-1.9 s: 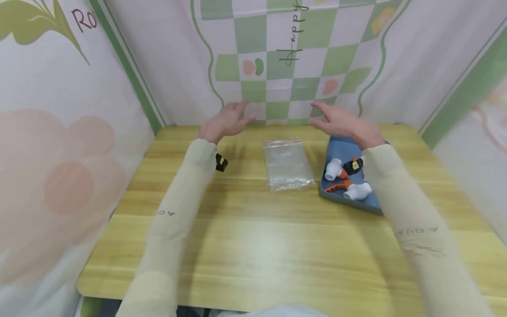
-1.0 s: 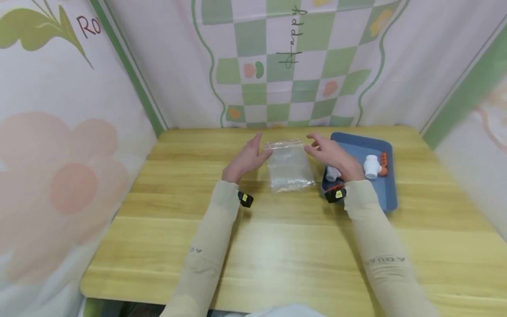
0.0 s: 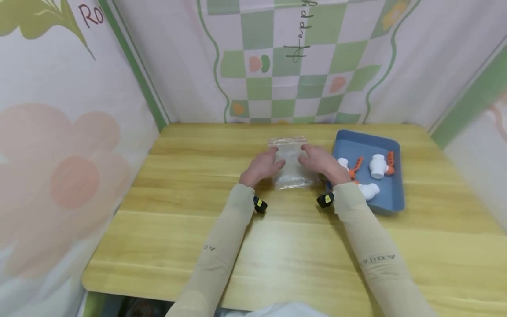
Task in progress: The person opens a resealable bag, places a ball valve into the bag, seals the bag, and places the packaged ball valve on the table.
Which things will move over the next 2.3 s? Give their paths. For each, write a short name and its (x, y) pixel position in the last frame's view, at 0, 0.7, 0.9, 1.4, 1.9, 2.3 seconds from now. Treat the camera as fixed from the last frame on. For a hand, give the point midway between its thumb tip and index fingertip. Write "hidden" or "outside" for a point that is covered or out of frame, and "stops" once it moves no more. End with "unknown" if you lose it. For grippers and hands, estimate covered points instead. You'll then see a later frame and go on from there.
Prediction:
left hand: (291, 153) (294, 151) (293, 146) (291, 134) (296, 139) (294, 140)
right hand: (311, 151) (312, 148) (313, 146) (316, 134) (321, 127) (320, 148)

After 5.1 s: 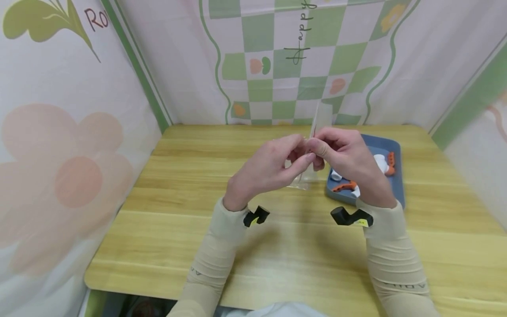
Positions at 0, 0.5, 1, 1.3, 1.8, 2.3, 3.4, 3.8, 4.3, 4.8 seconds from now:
clear resealable plastic bag: (317, 137) (306, 142) (304, 141) (312, 143) (310, 142) (313, 139) stops
left hand: (322, 159) (321, 160) (314, 165) (314, 156) (312, 152) (318, 156) (317, 150) (312, 148) (320, 144) (308, 142)

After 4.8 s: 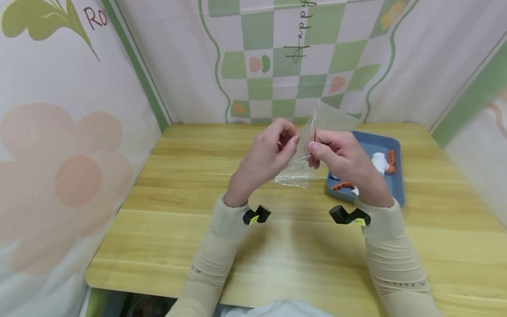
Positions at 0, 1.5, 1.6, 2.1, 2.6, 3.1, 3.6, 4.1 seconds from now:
clear resealable plastic bag: (317, 137) (300, 134) (297, 137) (290, 147) (297, 146) (290, 152) (272, 141) (269, 142)
left hand: (307, 139) (277, 132) (281, 130) (293, 133) (282, 146) (286, 147) (271, 137) (274, 132)
right hand: (322, 152) (340, 136) (334, 140) (315, 151) (334, 139) (322, 146) (342, 141) (354, 146)

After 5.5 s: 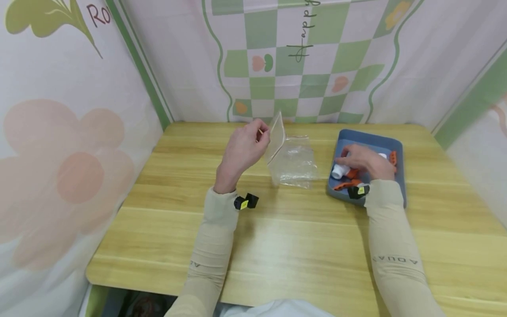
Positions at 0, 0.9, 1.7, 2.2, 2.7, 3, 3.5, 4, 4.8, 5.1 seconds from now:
clear resealable plastic bag: (271, 147) (271, 147) (277, 150) (281, 155) (286, 162) (291, 166) (291, 173) (281, 168) (268, 158) (261, 154)
white ball valve with orange handle: (343, 168) (343, 171) (346, 151) (349, 132) (346, 123) (334, 125) (318, 132) (309, 143) (297, 144) (294, 142)
left hand: (278, 133) (279, 133) (283, 135) (288, 137) (295, 141) (300, 144) (305, 145) (304, 144) (297, 135) (295, 130)
right hand: (348, 160) (352, 162) (360, 142) (368, 123) (370, 114) (359, 115) (341, 124) (328, 136) (315, 144) (310, 143)

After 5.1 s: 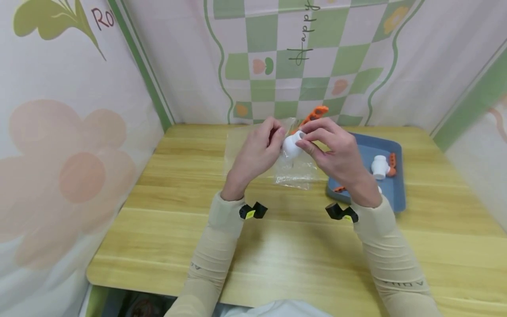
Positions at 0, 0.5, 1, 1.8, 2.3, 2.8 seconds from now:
clear resealable plastic bag: (261, 156) (266, 154) (269, 159) (274, 162) (292, 166) (303, 180)
white ball valve with orange handle: (294, 144) (293, 143) (283, 153) (279, 159) (294, 180) (308, 198)
left hand: (295, 132) (293, 130) (289, 126) (283, 121) (284, 132) (298, 130)
right hand: (310, 145) (313, 145) (297, 156) (301, 154) (321, 147) (335, 149)

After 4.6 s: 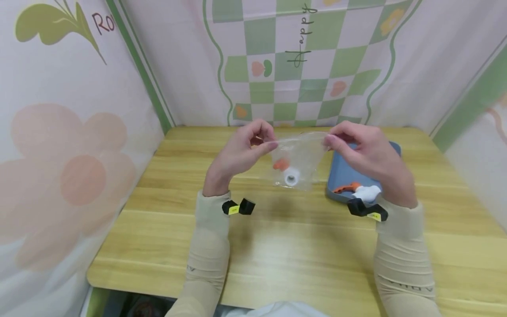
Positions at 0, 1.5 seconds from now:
clear resealable plastic bag: (297, 161) (292, 170)
white ball valve with orange handle: (289, 174) (287, 188)
left hand: (286, 143) (304, 146)
right hand: (337, 144) (322, 159)

